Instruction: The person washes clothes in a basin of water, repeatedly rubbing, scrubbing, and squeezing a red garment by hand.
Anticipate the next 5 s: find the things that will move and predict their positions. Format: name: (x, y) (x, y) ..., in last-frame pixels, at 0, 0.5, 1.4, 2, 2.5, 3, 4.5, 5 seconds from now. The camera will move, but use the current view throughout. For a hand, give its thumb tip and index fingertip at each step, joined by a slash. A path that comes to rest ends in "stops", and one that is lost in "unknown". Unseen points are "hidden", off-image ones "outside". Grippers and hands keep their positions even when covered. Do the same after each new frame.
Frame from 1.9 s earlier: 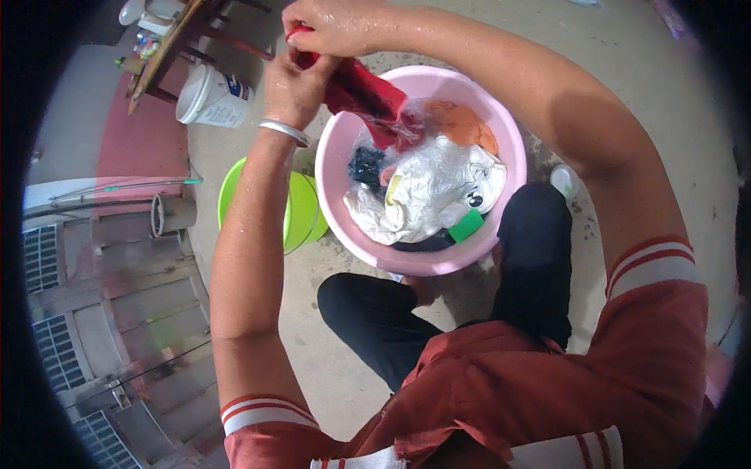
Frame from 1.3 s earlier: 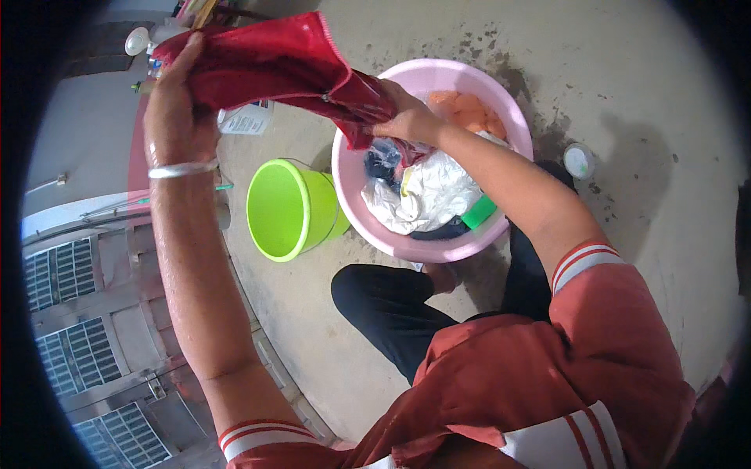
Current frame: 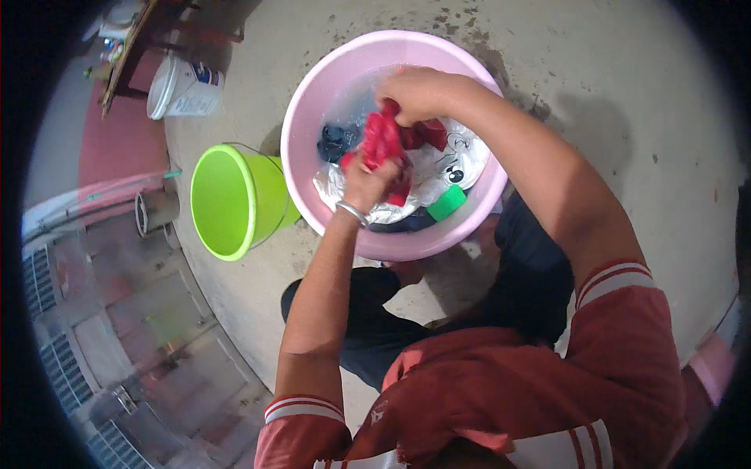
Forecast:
red garment: (385, 141) (425, 168) (426, 184) (363, 148) (393, 173) (361, 180) (377, 138) (371, 165)
left hand: (399, 161)/(392, 151) (434, 179)/(416, 185) (402, 137)/(401, 139) (315, 110)/(328, 105) (327, 101)/(341, 97) (334, 120)/(344, 131) (357, 132)/(352, 138) (304, 112)/(319, 105)
right hand: (403, 115)/(390, 103) (427, 124)/(428, 118) (404, 132)/(386, 130) (370, 60)/(370, 60) (313, 100)/(325, 103) (366, 116)/(378, 100) (366, 55)/(364, 62) (296, 114)/(313, 115)

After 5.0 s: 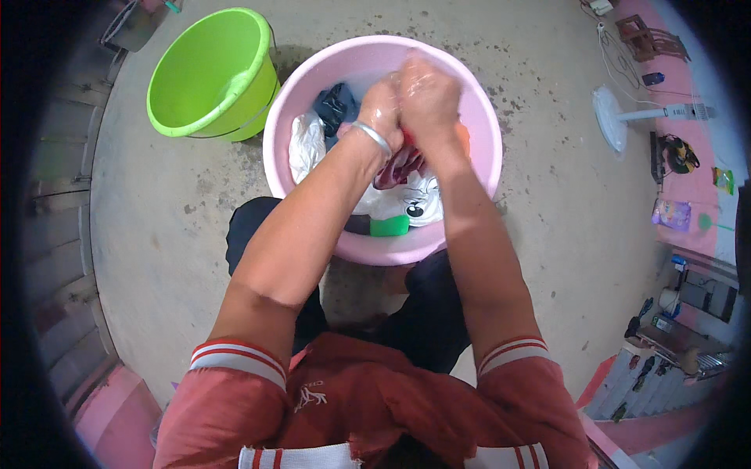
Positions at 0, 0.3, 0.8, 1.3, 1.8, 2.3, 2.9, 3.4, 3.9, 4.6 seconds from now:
red garment: (400, 164) (382, 179) (388, 135) (406, 156) (398, 160) (371, 159) (404, 152) (378, 136) (352, 106) (358, 125)
left hand: (394, 74)/(412, 82) (385, 74)/(404, 90) (361, 76)/(360, 74) (398, 86)/(414, 86) (412, 111)/(410, 122) (353, 78)/(364, 85) (416, 90)/(438, 114) (394, 79)/(395, 87) (289, 38)/(307, 30) (337, 52)/(360, 51)
right hand: (385, 67)/(390, 81) (382, 72)/(387, 87) (427, 122)/(427, 113) (405, 70)/(406, 78) (419, 95)/(420, 103) (379, 98)/(378, 98) (417, 69)/(411, 80) (404, 118)/(403, 105) (413, 104)/(397, 99) (392, 79)/(373, 72)

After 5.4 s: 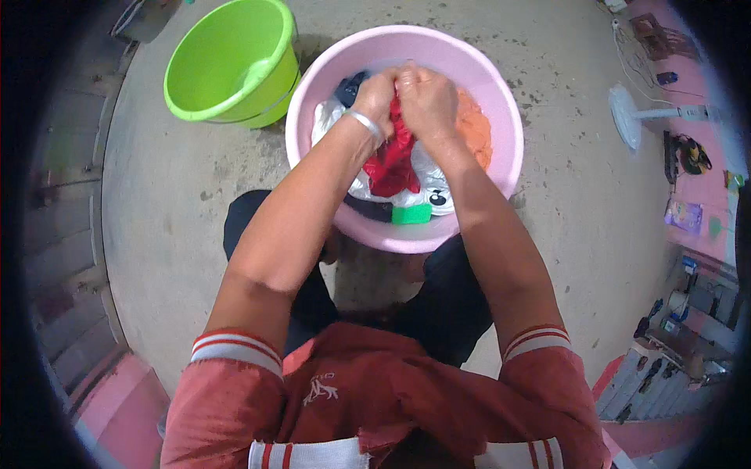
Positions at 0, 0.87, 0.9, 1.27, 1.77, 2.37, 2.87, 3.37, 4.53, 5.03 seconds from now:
red garment: (393, 155) (411, 107) (420, 105) (414, 145) (410, 158) (392, 151) (422, 125) (411, 167) (429, 148) (423, 136)
left hand: (398, 66)/(408, 77) (349, 68)/(363, 52) (349, 64)/(366, 47) (378, 88)/(400, 79) (393, 98)/(406, 91) (398, 100)/(412, 96) (381, 55)/(394, 61) (431, 77)/(439, 91) (427, 71)/(439, 76) (455, 76)/(459, 85)
right hand: (406, 65)/(399, 77) (479, 110)/(471, 97) (500, 102)/(490, 83) (492, 197)/(496, 184) (475, 204)/(482, 193) (399, 142)/(402, 117) (468, 91)/(456, 75) (427, 84)/(428, 99) (439, 65)/(438, 78) (462, 70)/(434, 75)

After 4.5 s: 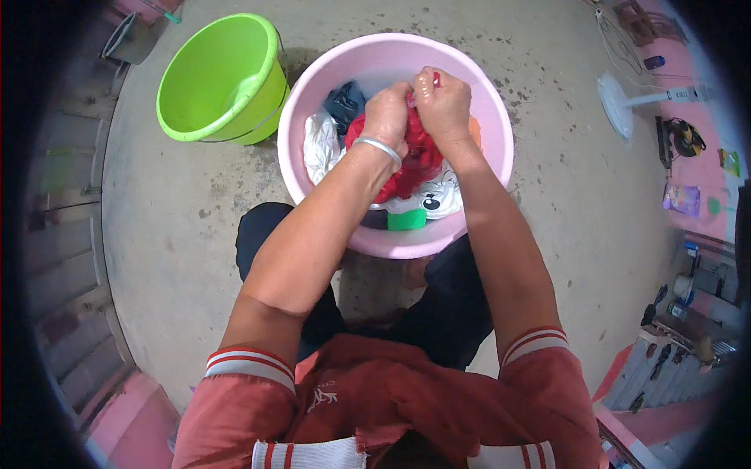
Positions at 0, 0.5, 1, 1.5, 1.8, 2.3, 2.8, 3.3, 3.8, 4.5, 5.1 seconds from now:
red garment: (411, 155) (403, 144) (404, 108) (383, 170) (414, 154) (399, 100) (392, 173) (401, 148) (397, 127) (397, 152) (414, 132)
left hand: (403, 77)/(415, 82) (428, 81)/(434, 89) (366, 63)/(384, 64) (395, 84)/(405, 95) (422, 129)/(418, 126) (339, 49)/(362, 48) (391, 86)/(405, 92) (410, 111)/(397, 102) (363, 76)/(374, 81) (396, 98)/(413, 103) (390, 87)/(394, 92)
right hand: (413, 71)/(413, 84) (436, 73)/(410, 81) (440, 83)/(437, 69) (382, 86)/(382, 97) (442, 78)/(429, 95) (444, 94)/(439, 80) (397, 93)/(397, 99) (406, 82)/(402, 95) (445, 99)/(440, 102) (406, 87)/(410, 101) (446, 96)/(443, 88)

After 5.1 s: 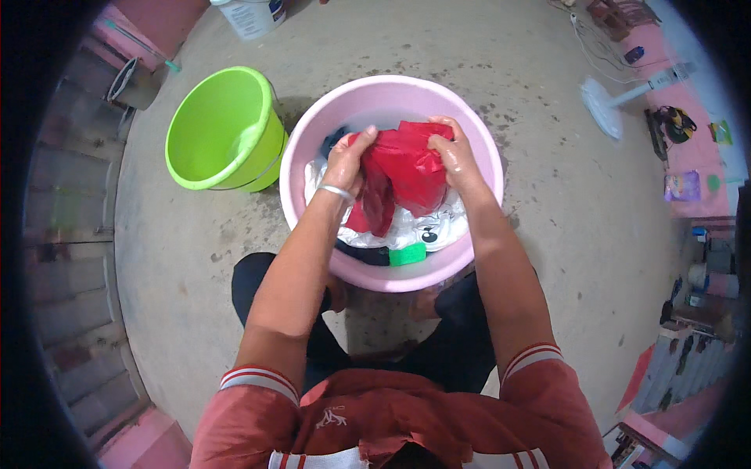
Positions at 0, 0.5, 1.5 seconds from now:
red garment: (399, 170) (379, 225) (421, 172)
left hand: (372, 130)/(376, 135) (371, 140)/(382, 143) (360, 114)/(375, 128)
right hand: (423, 132)/(420, 124) (367, 148)/(371, 152) (363, 151)/(364, 157)

